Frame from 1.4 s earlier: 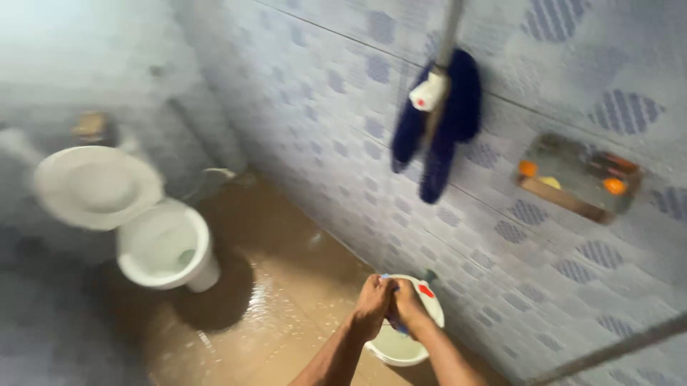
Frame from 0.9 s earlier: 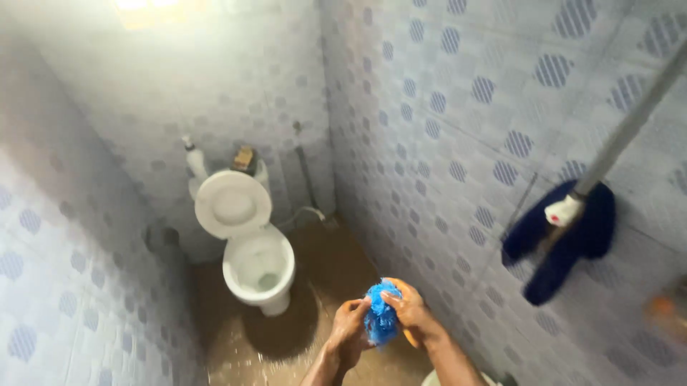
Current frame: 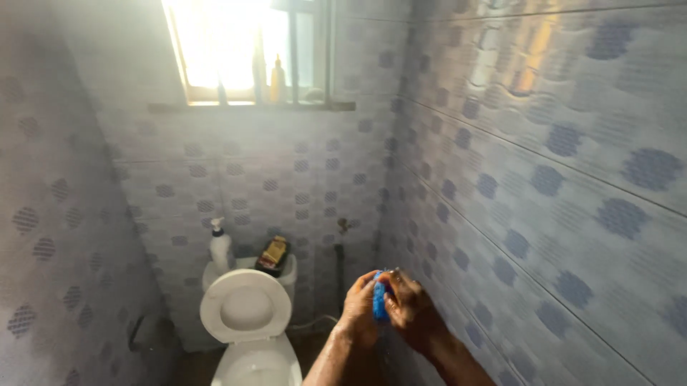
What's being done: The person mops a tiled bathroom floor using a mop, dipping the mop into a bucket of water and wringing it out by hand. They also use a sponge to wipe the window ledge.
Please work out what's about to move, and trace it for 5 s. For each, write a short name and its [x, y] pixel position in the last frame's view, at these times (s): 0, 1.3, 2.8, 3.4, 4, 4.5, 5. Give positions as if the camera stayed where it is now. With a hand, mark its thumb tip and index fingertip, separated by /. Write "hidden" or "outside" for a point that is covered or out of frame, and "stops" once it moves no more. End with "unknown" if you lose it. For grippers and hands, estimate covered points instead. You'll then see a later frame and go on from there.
blue mesh sponge: [380, 299] [451, 143] [325, 121] hidden hidden hidden hidden
left hand: [377, 279]/[381, 273] [444, 175]/[444, 142] [401, 184]/[388, 173] [449, 307]/[446, 299] outside outside outside
right hand: [384, 296]/[382, 279] [458, 147]/[467, 145] [397, 174]/[395, 173] [444, 294]/[439, 291] outside outside unknown

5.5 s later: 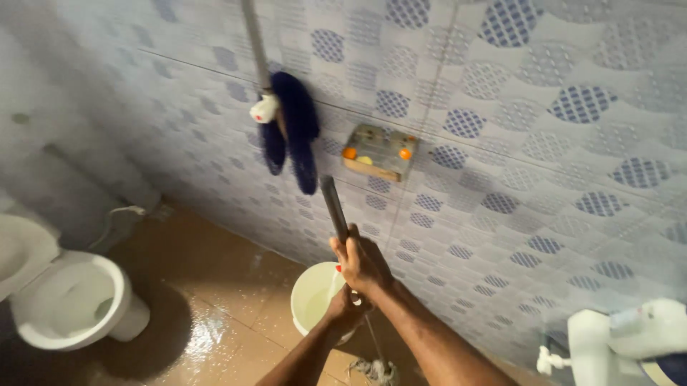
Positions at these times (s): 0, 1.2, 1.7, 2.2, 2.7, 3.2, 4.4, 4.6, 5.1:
long-handled grey string mop: [356, 281] [272, 296] [255, 282] [261, 266] [269, 269] [265, 238] [287, 259] [238, 261] [204, 240]
left hand: [370, 299]/[360, 281] [295, 260]/[292, 262] [286, 227]/[287, 212] [297, 227]/[296, 221] [297, 236]/[298, 221] [297, 209]/[303, 210] [284, 227]/[291, 231] [204, 215]/[221, 237] [128, 200]/[136, 205]
right hand: [337, 240]/[345, 237] [252, 225]/[254, 211] [253, 214]/[246, 208] [246, 205]/[262, 196] [259, 225]/[270, 217] [241, 171]/[258, 184] [228, 199]/[250, 211] [242, 217]/[235, 206] [247, 255]/[253, 249]

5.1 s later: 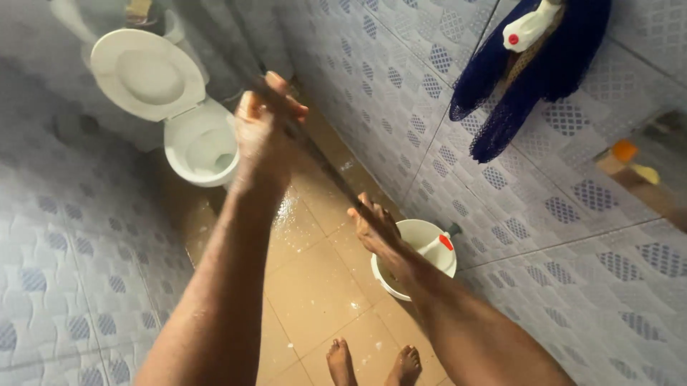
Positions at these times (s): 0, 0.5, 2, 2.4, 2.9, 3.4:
long-handled grey string mop: [331, 174] [243, 188] [298, 247] [297, 266] [312, 290] [322, 294]
left hand: [281, 93]/[285, 103] [328, 223]/[339, 228] [275, 201]/[313, 214] [287, 224]/[301, 225] [295, 276]/[319, 273] [311, 284]/[329, 286]
right hand: [351, 207]/[359, 204] [245, 202]/[253, 177] [295, 245]/[286, 252] [314, 251]/[300, 263] [317, 232]/[307, 235] [304, 239]/[311, 228]

